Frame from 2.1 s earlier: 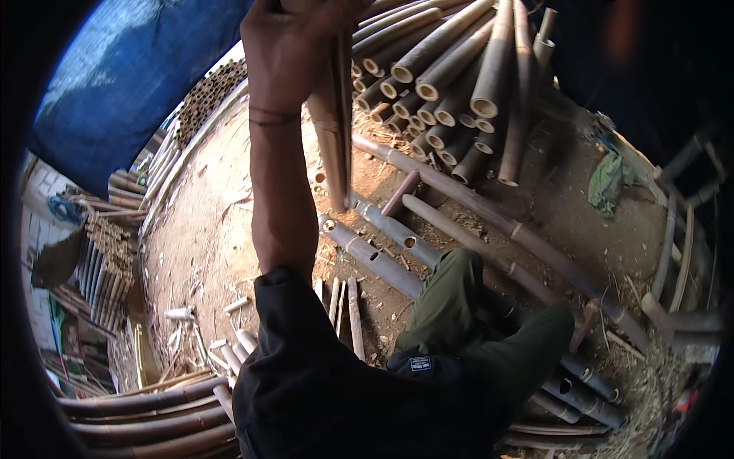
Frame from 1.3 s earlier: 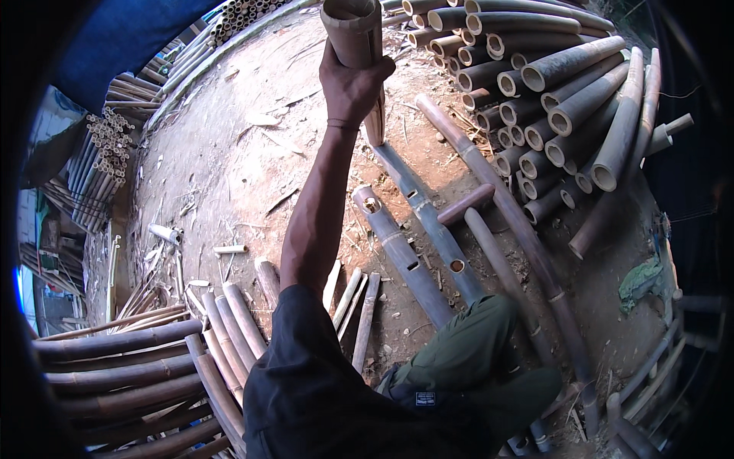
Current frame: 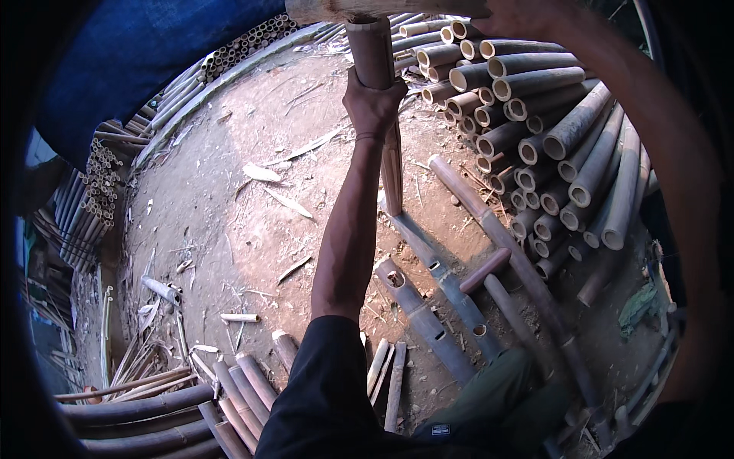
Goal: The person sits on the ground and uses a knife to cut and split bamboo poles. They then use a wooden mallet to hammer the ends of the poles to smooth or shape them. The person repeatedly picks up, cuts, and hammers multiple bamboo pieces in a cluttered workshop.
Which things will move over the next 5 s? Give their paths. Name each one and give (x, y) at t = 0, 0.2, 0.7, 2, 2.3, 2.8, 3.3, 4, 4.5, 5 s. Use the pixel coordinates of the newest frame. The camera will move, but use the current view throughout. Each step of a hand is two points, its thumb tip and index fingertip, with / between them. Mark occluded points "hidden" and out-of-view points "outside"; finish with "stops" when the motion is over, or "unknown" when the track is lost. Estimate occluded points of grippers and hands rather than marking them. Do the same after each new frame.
split brown bamboo tube: (382, 106) (395, 106) (397, 110) hidden hidden hidden hidden hidden hidden hidden
wooden log mallet: (384, 7) (444, 12) (589, 69) outside outside outside outside outside outside outside
left hand: (401, 81)/(373, 70) (412, 78)/(383, 66) (415, 79)/(388, 74) (559, 240)/(548, 224) (562, 252)/(556, 240) (541, 272)/(539, 263) (550, 353)/(554, 341) outside unknown

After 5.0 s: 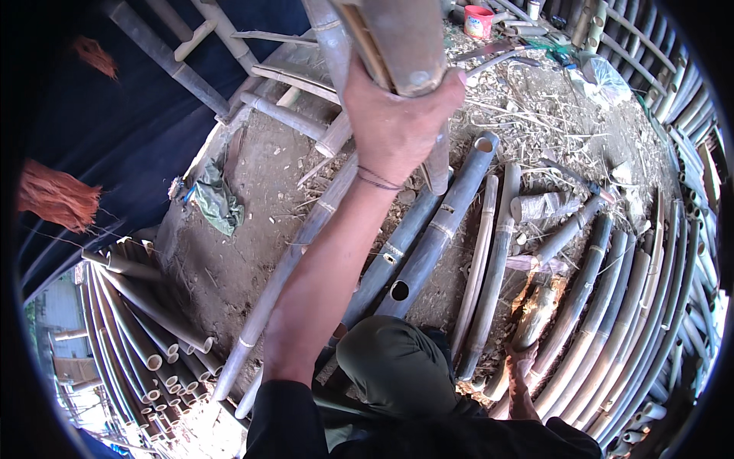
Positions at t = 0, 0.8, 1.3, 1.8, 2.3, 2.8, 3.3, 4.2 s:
wooden log mallet: (533, 318) outside (635, 108) (529, 328) (520, 329) (520, 329) (520, 329) (521, 309)
thick split bamboo tube: (411, 80) (417, 63) (405, 99) (444, 67) (452, 69) outside stops
grey-green bamboo tube: (493, 270) (493, 270) (493, 270) (493, 270) (493, 270) (494, 282) (470, 418) (189, 376)
left hand: (464, 80)/(408, 40) (491, 68)/(454, 30) (486, 73)/(451, 35) (495, 63)/(454, 42) (470, 79)/(423, 54) (304, 362)/(285, 342) (340, 367)/(318, 342) (102, 416)/(102, 399)
right hand: (507, 345)/(537, 339) (601, 46)/outside (616, 151)/(640, 106) (527, 336)/(550, 317) (466, 318)/(487, 305) (470, 320)/(502, 318) (521, 354)/(504, 345) (505, 337)/(529, 320)

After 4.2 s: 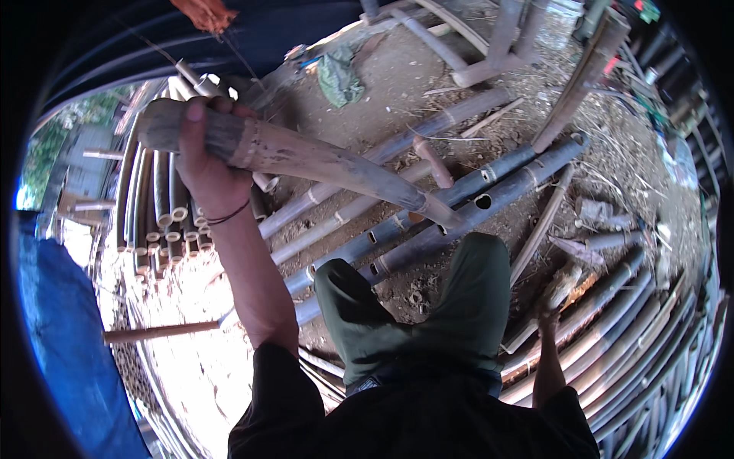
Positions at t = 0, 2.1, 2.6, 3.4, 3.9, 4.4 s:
wooden log mallet: (553, 298) hidden hidden hidden hidden (582, 272)
grey-green bamboo tube: (298, 157) (431, 77) (427, 76) (387, 74) (403, 87) (409, 144)
left hand: (188, 111)/(205, 101) (432, 93)/(397, 54) (448, 87)/(415, 54) (429, 79)/(401, 52) (431, 80)/(405, 55) (419, 125)/(382, 92)

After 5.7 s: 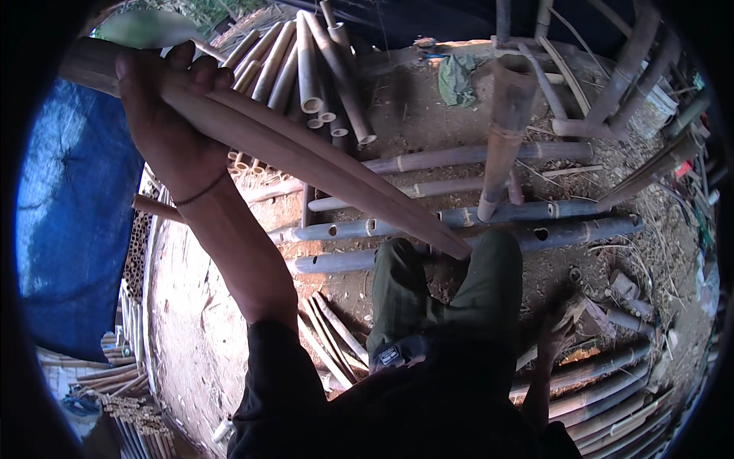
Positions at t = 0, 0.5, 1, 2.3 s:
wooden log mallet: (560, 329) (573, 321) (645, 254) (210, 109)
slender split bamboo tube: (270, 143) (252, 183) (256, 184) (286, 156)
left hand: (168, 67)/(198, 44) (239, 161)/(242, 162) (261, 167)/(260, 165) (276, 131)/(273, 133)
right hand: (555, 322)/(580, 319) (556, 341)/(568, 344) (627, 285)/(637, 281) (228, 119)/(177, 85)

